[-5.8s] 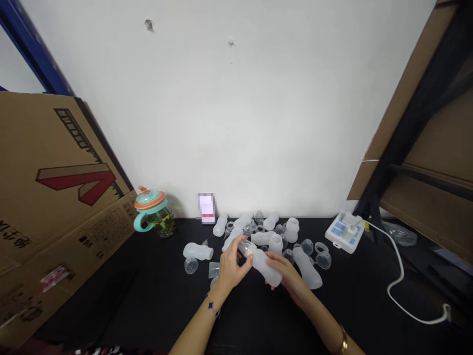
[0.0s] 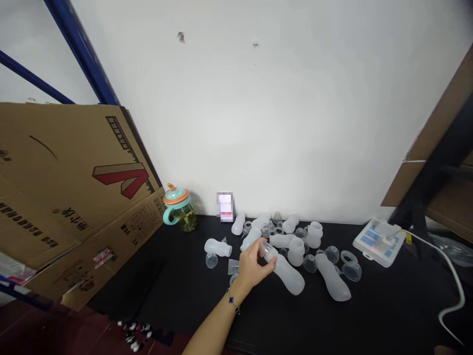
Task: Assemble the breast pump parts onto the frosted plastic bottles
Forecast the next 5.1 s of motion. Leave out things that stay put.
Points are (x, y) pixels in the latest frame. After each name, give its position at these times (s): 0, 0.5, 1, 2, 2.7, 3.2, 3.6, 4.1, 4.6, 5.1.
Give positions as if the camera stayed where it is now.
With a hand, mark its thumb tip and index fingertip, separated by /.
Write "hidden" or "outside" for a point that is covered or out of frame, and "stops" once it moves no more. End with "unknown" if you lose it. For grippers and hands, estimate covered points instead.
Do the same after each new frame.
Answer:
frosted plastic bottle with clear cap: (284, 270) (285, 272) (284, 271) (290, 275) (290, 279) (290, 281) (290, 284) (290, 286) (288, 282) (281, 269)
left hand: (271, 258)/(267, 242) (272, 259)/(268, 242) (271, 258)/(267, 240) (272, 263)/(274, 237) (271, 266)/(273, 244) (275, 268)/(278, 243) (279, 268)/(277, 241) (280, 268)/(280, 246) (281, 268)/(277, 241) (278, 257)/(277, 248)

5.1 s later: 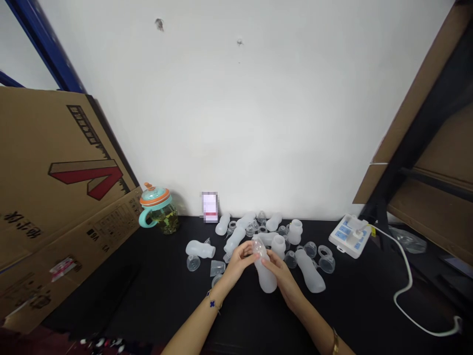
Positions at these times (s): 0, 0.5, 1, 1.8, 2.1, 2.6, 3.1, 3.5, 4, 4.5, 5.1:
frosted plastic bottle with clear cap: (264, 266) (264, 265) (301, 227) (319, 227) stops
left hand: (260, 255)/(260, 246) (256, 250)/(260, 242) (253, 244)/(259, 242) (256, 246)/(260, 247) (258, 248)/(261, 248) (261, 253)/(262, 250) (260, 268)/(256, 278) (261, 268)/(256, 277) (263, 266)/(256, 273) (258, 257)/(259, 256) (262, 258)/(262, 250)
right hand: (263, 258)/(258, 251) (265, 254)/(259, 252) (301, 226)/(304, 214) (314, 224)/(321, 217) (314, 226)/(321, 218) (321, 222)/(331, 213) (264, 267)/(261, 271) (267, 262)/(263, 251) (270, 258)/(268, 245) (269, 252)/(267, 253) (267, 252)/(265, 247)

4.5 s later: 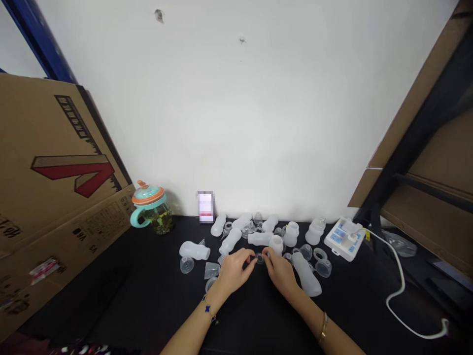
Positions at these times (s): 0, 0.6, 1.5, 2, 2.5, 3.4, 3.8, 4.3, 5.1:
left hand: (254, 260)/(255, 258) (258, 260)/(258, 253) (253, 255)/(255, 249) (252, 255)/(256, 250) (253, 254)/(253, 251) (251, 259)/(256, 261) (252, 260)/(257, 263) (250, 256)/(254, 254) (242, 240)/(248, 238)
right hand: (264, 255)/(263, 255) (263, 255)/(261, 249) (262, 255)/(257, 255) (261, 256)/(257, 253) (263, 256)/(258, 257) (258, 259)/(256, 252) (259, 260)/(258, 255) (260, 259)/(259, 253) (258, 265)/(255, 258)

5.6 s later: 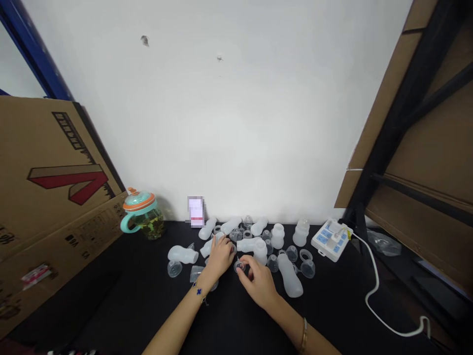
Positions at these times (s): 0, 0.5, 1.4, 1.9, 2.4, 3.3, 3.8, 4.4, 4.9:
translucent screw collar ring: (231, 247) (234, 249) (234, 247) (234, 247) (235, 247) (240, 256) (241, 257) (241, 259) (242, 262)
left hand: (231, 250)/(233, 251) (236, 252)/(236, 241) (230, 242)/(237, 244) (231, 247)/(236, 244) (233, 248)/(237, 242) (242, 260)/(244, 250) (243, 263)/(245, 252) (244, 264)/(245, 253) (245, 269)/(247, 256)
right hand: (240, 268)/(238, 261) (238, 267)/(239, 265) (245, 257)/(242, 262) (244, 257)/(242, 261) (242, 260)/(243, 260) (242, 260)/(240, 261) (240, 262)/(238, 261) (242, 262)/(240, 259) (248, 254)/(244, 258)

